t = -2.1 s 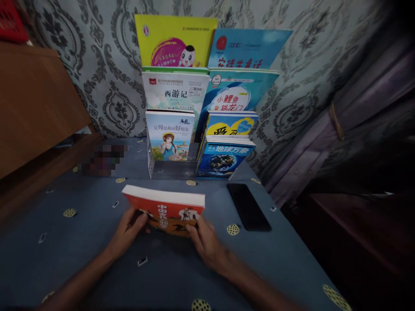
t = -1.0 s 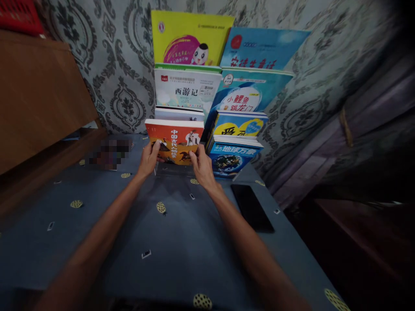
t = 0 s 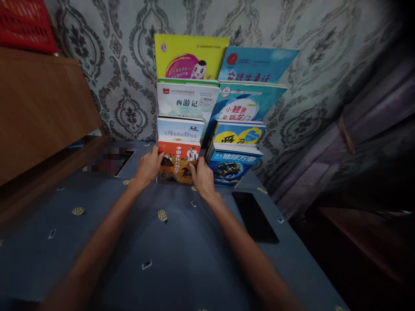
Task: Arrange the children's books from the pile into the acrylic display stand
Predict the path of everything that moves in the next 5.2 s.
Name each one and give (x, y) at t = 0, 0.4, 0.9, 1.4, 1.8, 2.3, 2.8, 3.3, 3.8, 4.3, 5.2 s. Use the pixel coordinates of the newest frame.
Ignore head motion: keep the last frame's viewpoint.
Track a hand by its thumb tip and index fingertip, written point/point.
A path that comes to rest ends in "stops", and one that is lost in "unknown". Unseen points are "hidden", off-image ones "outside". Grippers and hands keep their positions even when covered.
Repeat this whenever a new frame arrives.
black and orange lion-cover book: (112, 162) (112, 162) (112, 162) (112, 162) (110, 163) (110, 184) (148, 250) (149, 249) (148, 251) (135, 234) (145, 219)
left hand: (162, 154)/(160, 155) (162, 153)/(160, 154) (160, 150)/(156, 152) (135, 154)/(134, 154) (127, 169)/(115, 166) (131, 187)/(119, 183) (142, 230)/(142, 219) (134, 241)/(136, 232) (138, 240)/(138, 226) (147, 216)/(157, 207) (128, 207)/(134, 195)
right hand: (191, 164)/(193, 163) (192, 165)/(193, 164) (192, 163)/(194, 159) (193, 158)/(200, 149) (194, 155)/(204, 142) (178, 168)/(172, 160) (159, 210)/(154, 210) (132, 232)/(122, 222) (155, 221)/(151, 207) (155, 257)/(159, 230) (164, 216)/(160, 205)

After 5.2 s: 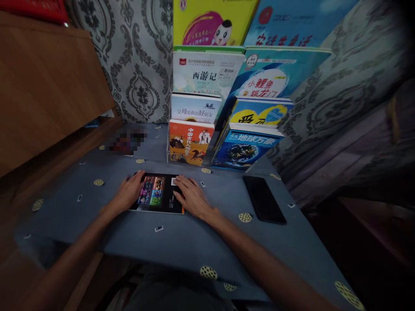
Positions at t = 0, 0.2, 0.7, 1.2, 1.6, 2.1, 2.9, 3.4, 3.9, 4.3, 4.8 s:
black and orange lion-cover book: (158, 193) (156, 193) (154, 194) (154, 193) (157, 198) (174, 237) (184, 210) (184, 207) (178, 211) stops
left hand: (142, 183)/(147, 173) (138, 181)/(142, 171) (136, 175)/(139, 167) (141, 186)/(145, 177) (143, 192)/(147, 182) (159, 256)/(161, 216) (152, 205)/(153, 197) (177, 167)/(174, 172) (189, 175)/(189, 175) (163, 183)/(169, 174) (163, 186)/(169, 176)
right hand: (175, 192)/(171, 182) (175, 192)/(172, 183) (127, 213)/(121, 206) (153, 217)/(146, 204) (166, 219)/(160, 203) (190, 278)/(177, 251) (209, 216)/(201, 214) (206, 208)/(202, 211) (195, 233)/(207, 246) (169, 203)/(164, 194) (188, 190)/(181, 183)

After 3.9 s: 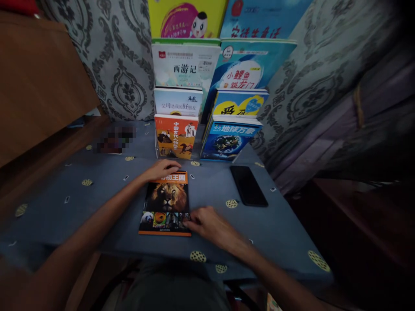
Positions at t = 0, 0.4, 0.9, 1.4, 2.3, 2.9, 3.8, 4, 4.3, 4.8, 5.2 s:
black and orange lion-cover book: (167, 202) (167, 202) (168, 202) (169, 201) (167, 202) (168, 202) (160, 198) (157, 197) (155, 197) (162, 174) (161, 181)
left hand: (178, 168)/(179, 169) (153, 177)/(158, 169) (153, 180)/(159, 171) (174, 195)/(185, 189) (165, 228)/(165, 201) (159, 209)/(157, 187) (163, 182)/(161, 169) (160, 176)/(155, 164) (160, 170)/(155, 170) (156, 165)/(154, 164) (167, 181)/(169, 180)
right hand: (184, 222)/(196, 232) (159, 196)/(154, 188) (178, 182)/(171, 177) (183, 182)/(175, 176) (165, 210)/(163, 188) (172, 227)/(173, 197) (186, 193)/(186, 185) (183, 194)/(183, 186) (177, 192)/(179, 185) (181, 181)/(179, 184) (188, 189)/(180, 185)

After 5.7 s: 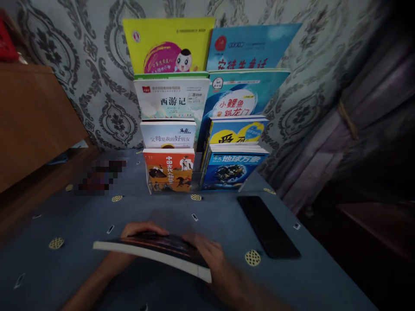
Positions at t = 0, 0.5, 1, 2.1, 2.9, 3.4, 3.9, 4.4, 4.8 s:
black and orange lion-cover book: (158, 250) (156, 249) (163, 248) (164, 218) (161, 178) (163, 168) (166, 166) stops
left hand: (154, 242)/(163, 236) (154, 241)/(162, 232) (151, 235)/(157, 218) (147, 209)/(151, 200) (150, 181)/(147, 171) (150, 175)/(147, 162) (153, 173)/(144, 154) (153, 171)/(147, 165) (154, 170)/(148, 166)
right hand: (193, 253)/(178, 241) (194, 249)/(180, 226) (195, 250)/(181, 231) (188, 212)/(182, 193) (188, 184)/(181, 176) (189, 175)/(183, 178) (190, 174)/(186, 178) (191, 174)/(186, 174) (190, 176)/(186, 174)

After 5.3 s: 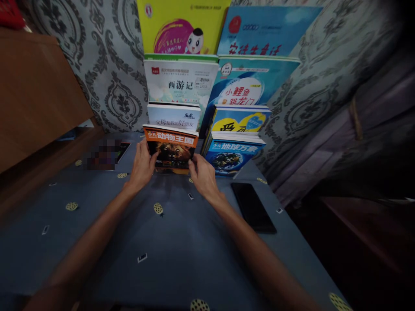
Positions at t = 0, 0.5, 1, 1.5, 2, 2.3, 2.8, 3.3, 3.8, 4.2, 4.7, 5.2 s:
left hand: (159, 151)/(153, 137) (159, 152)/(153, 136) (159, 154)/(154, 138) (159, 153)/(155, 139) (158, 154)/(155, 147) (156, 156)/(155, 151) (157, 156)/(156, 152) (156, 156)/(156, 153) (157, 155)/(155, 153) (156, 149)/(154, 147) stops
right hand: (191, 161)/(187, 157) (190, 162)/(188, 160) (190, 163)/(188, 162) (189, 164)/(187, 161) (188, 165)/(187, 163) (189, 166)/(187, 163) (188, 165)/(191, 147) (189, 164)/(190, 146) (187, 163)/(189, 146) (185, 159)/(192, 141) (185, 158)/(192, 139) (185, 157)/(197, 136)

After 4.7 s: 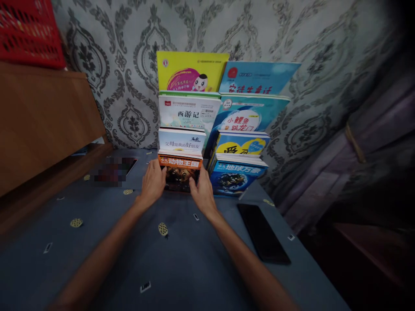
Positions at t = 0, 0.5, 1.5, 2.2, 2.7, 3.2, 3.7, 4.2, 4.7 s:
black book with colorful thumbnails and red trim: (115, 170) (115, 170) (112, 174) (112, 175) (114, 179) (129, 197) (149, 220) (153, 220) (158, 233)
left hand: (164, 167)/(163, 165) (163, 168)/(163, 166) (126, 179)/(117, 177) (122, 183)/(119, 180) (121, 187)/(123, 186) unknown
right hand: (191, 178)/(198, 159) (191, 177)/(203, 158) (174, 194)/(169, 176) (162, 216)/(155, 209) (164, 215)/(157, 209) (164, 214)/(156, 208) (165, 207)/(160, 204) (160, 219)/(162, 203) (173, 236)/(176, 215)

